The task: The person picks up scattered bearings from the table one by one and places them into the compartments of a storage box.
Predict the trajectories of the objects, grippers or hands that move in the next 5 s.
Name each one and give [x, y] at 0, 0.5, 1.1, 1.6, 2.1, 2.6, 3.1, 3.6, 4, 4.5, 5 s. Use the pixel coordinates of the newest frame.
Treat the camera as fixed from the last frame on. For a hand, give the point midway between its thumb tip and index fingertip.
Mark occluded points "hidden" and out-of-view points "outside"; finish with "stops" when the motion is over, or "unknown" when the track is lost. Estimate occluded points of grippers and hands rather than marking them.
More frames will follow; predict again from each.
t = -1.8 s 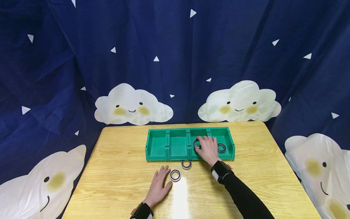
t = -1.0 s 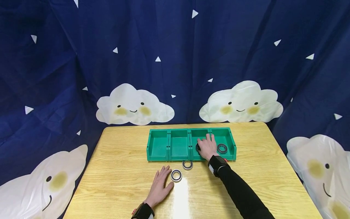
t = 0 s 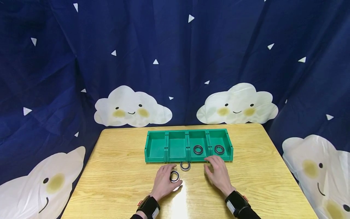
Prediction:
black and silver ring bearing: [174, 176] [174, 176] [174, 177] [174, 177] [173, 176] [171, 171] [167, 166] [166, 162] [167, 159] [169, 155] [168, 153]
left hand: [180, 173] [177, 176] [176, 176] [176, 176] [177, 175] [173, 169] [169, 163] [167, 159] [169, 156] [171, 152] [170, 150]

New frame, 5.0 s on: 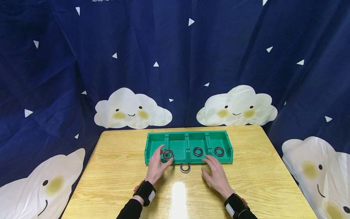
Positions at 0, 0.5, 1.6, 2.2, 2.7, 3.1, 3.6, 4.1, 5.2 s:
black and silver ring bearing: [168, 155] [168, 151] [172, 149] [175, 150] stops
left hand: [170, 151] [170, 148] [175, 146] [178, 146] [180, 148] [181, 147] [181, 148] [181, 148] [184, 160]

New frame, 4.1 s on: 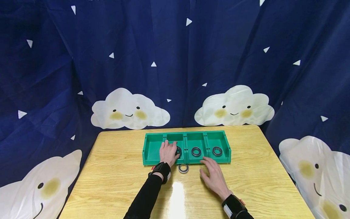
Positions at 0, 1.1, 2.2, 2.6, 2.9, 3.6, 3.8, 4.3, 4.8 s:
left hand: [179, 148] [182, 160] [186, 167] [188, 166] [188, 164] [186, 171] stops

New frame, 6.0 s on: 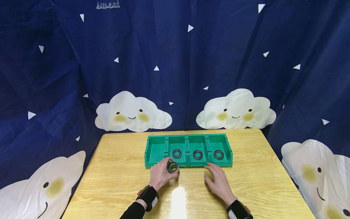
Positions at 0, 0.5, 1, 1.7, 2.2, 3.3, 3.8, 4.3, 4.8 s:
black and silver ring bearing: [173, 167] [167, 162] [164, 159] [161, 154] [159, 154] [157, 155] stops
left hand: [176, 166] [170, 161] [168, 158] [164, 153] [162, 153] stops

